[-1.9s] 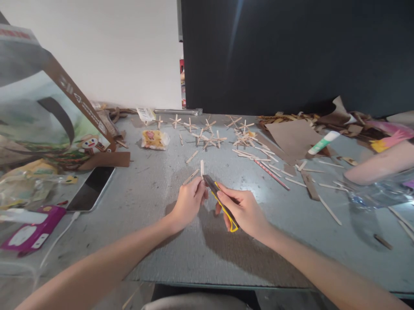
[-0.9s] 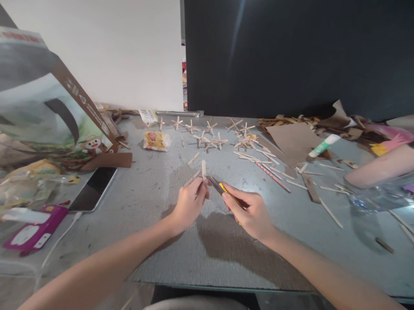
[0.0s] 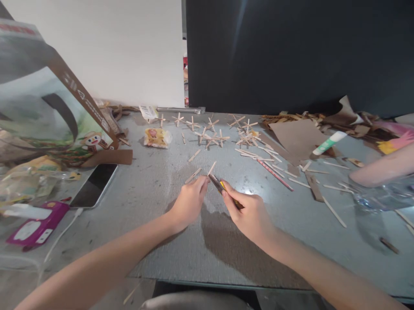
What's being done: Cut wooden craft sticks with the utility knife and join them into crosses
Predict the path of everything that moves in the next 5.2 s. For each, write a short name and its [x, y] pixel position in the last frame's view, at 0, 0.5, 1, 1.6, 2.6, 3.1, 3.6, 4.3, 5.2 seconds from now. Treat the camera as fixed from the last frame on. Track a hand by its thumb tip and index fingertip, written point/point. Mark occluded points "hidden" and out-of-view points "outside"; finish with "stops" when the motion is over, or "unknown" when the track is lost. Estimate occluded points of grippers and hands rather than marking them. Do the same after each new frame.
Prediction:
yellow and black utility knife: [226, 192] [223, 202] [230, 201] [240, 182] [244, 180] [241, 184] [237, 186] [244, 189] [235, 205]
pale wooden craft stick: [210, 171] [207, 168] [204, 168] [225, 182] [226, 181] [219, 185] [217, 189] [219, 187] [210, 187]
left hand: [206, 182]/[207, 192] [207, 179]/[205, 194] [206, 177]/[209, 186] [221, 193]/[217, 206] [216, 186]/[216, 198] [213, 182]/[210, 194] [217, 185]/[207, 200] [216, 184]/[213, 195] [212, 181]/[207, 195]
right hand: [224, 194]/[217, 185] [220, 194]/[213, 198] [229, 189]/[217, 190] [219, 188]/[225, 193] [226, 182]/[230, 190] [226, 187]/[227, 192] [221, 190]/[224, 197] [229, 191]/[229, 197] [222, 198]/[220, 194]

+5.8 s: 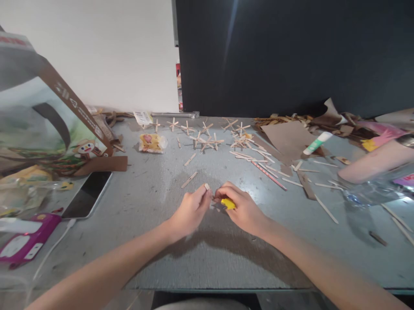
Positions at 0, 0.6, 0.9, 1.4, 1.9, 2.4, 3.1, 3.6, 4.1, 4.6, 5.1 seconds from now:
yellow and black utility knife: [226, 203] [234, 188] [231, 194] [232, 185] [226, 198] [225, 203] [226, 210] [228, 213] [230, 213] [231, 214] [230, 198]
pale wooden craft stick: [210, 192] [217, 190] [212, 183] [204, 177] [203, 175] [209, 177] [210, 179] [210, 180] [210, 177] [209, 177] [204, 173]
left hand: [211, 192]/[205, 203] [223, 200]/[219, 211] [216, 192]/[213, 205] [208, 188]/[209, 198] [206, 183]/[206, 196] [206, 189]/[205, 201] [207, 191]/[208, 199] [205, 193]/[206, 201] [206, 189]/[204, 199] [205, 193]/[203, 200] [205, 181]/[207, 191]
right hand: [222, 200]/[217, 202] [218, 193]/[222, 199] [215, 194]/[221, 199] [221, 186]/[219, 183] [218, 194]/[222, 206] [216, 196]/[223, 209] [213, 197]/[220, 208] [212, 196]/[216, 204] [215, 194]/[215, 201] [215, 193]/[213, 199] [221, 188]/[219, 196]

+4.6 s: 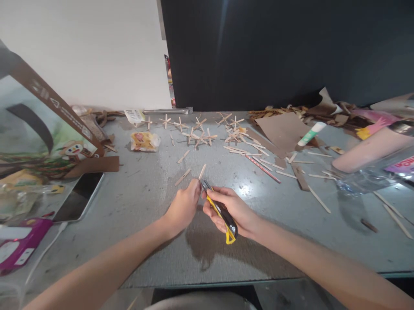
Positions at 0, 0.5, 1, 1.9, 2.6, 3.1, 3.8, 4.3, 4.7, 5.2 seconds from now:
yellow and black utility knife: [220, 211] [218, 196] [211, 182] [222, 182] stops
pale wooden craft stick: [201, 174] [196, 171] [166, 160] [185, 164] [196, 170] [197, 171] [201, 174] [199, 173] [201, 173] [196, 175]
wooden craft stick: [182, 177] [182, 177] [182, 177] [202, 169] [197, 179] [197, 180] [201, 181] [200, 181] [201, 179] [202, 176]
left hand: [198, 191]/[196, 198] [196, 179]/[200, 189] [169, 163]/[168, 165] [186, 173]/[186, 167] [193, 180]/[198, 175] [193, 185]/[199, 178] [195, 187]/[201, 181] [194, 184]/[200, 171] [194, 188]/[205, 172] [182, 176]/[182, 167]
right hand: [206, 190]/[205, 196] [212, 185]/[210, 193] [210, 181]/[213, 181] [206, 172]/[204, 176] [200, 183]/[205, 194] [201, 185]/[203, 196] [203, 186]/[203, 197] [202, 183]/[201, 194] [203, 183]/[203, 194] [204, 176]/[201, 184]

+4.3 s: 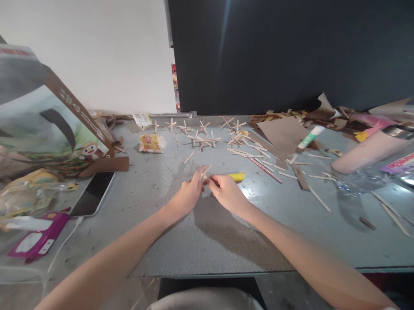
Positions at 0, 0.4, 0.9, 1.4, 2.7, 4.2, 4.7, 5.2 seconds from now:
wooden craft stick: [208, 178] [208, 176] [209, 173] [213, 170] [232, 159] [219, 165] [217, 165] [208, 177]
wooden craft stick: [189, 158] [189, 158] [189, 158] [190, 157] [204, 168] [190, 163] [200, 165] [203, 168]
left hand: [200, 183]/[205, 171] [200, 186]/[210, 171] [189, 175]/[188, 167] [187, 161]/[187, 163] [205, 175]/[202, 175] [190, 165]/[187, 167] [198, 170]/[197, 171] [201, 176]/[202, 173]
right hand: [208, 181]/[207, 191] [208, 182]/[209, 192] [210, 175]/[207, 182] [214, 171]/[211, 176] [231, 162]/[227, 167] [222, 170]/[218, 164] [218, 172]/[215, 170] [212, 184]/[208, 184]

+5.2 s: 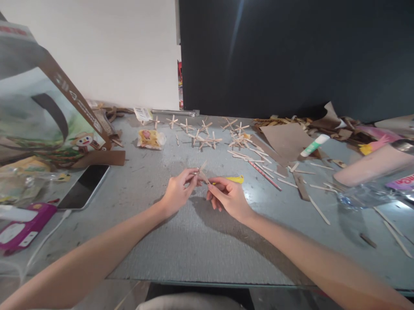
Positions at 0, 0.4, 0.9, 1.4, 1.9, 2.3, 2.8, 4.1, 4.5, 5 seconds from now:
wooden craft stick: [205, 178] [212, 171] [215, 165] [212, 166] [213, 166] [213, 171] [209, 173] [227, 159] [229, 160] [229, 166]
wooden craft stick: [201, 169] [200, 170] [212, 176] [211, 175] [211, 174] [207, 179] [201, 181] [208, 181] [221, 196] [214, 189]
left hand: [198, 177]/[199, 173] [199, 177]/[199, 174] [209, 183]/[209, 184] [206, 182]/[207, 182] [205, 181]/[206, 181] [205, 183]/[206, 182] [212, 187]/[212, 185] [203, 190]/[209, 193] [211, 200]/[212, 205] [207, 192]/[210, 198]
right hand: [209, 186]/[205, 185] [213, 179]/[212, 182] [222, 173]/[218, 172] [222, 175]/[213, 171] [220, 180]/[211, 169] [216, 186]/[210, 174] [213, 188]/[209, 174] [234, 170]/[228, 162] [236, 166]/[232, 161] [230, 168]/[226, 162]

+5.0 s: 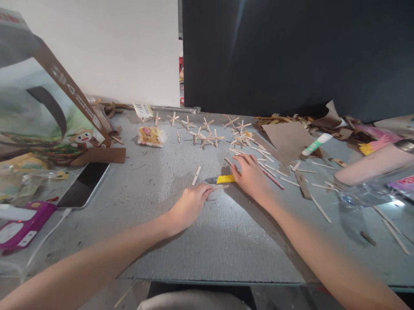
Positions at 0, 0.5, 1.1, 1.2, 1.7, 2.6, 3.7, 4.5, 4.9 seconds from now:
yellow and black utility knife: [223, 179] [230, 175] [233, 173] [231, 174] [227, 176] [226, 176] [230, 177] [228, 178] [226, 178]
wooden craft stick: [217, 188] [216, 180] [213, 173] stops
left hand: [210, 190]/[213, 197] [210, 183]/[209, 190] [211, 174]/[213, 179] stops
right hand: [232, 166]/[228, 160] [233, 178]/[234, 178] [233, 185]/[227, 175] [232, 185]/[225, 175] [231, 187]/[223, 176] [231, 187]/[223, 176] [229, 185]/[222, 177] [232, 188]/[222, 177] [233, 191]/[222, 177]

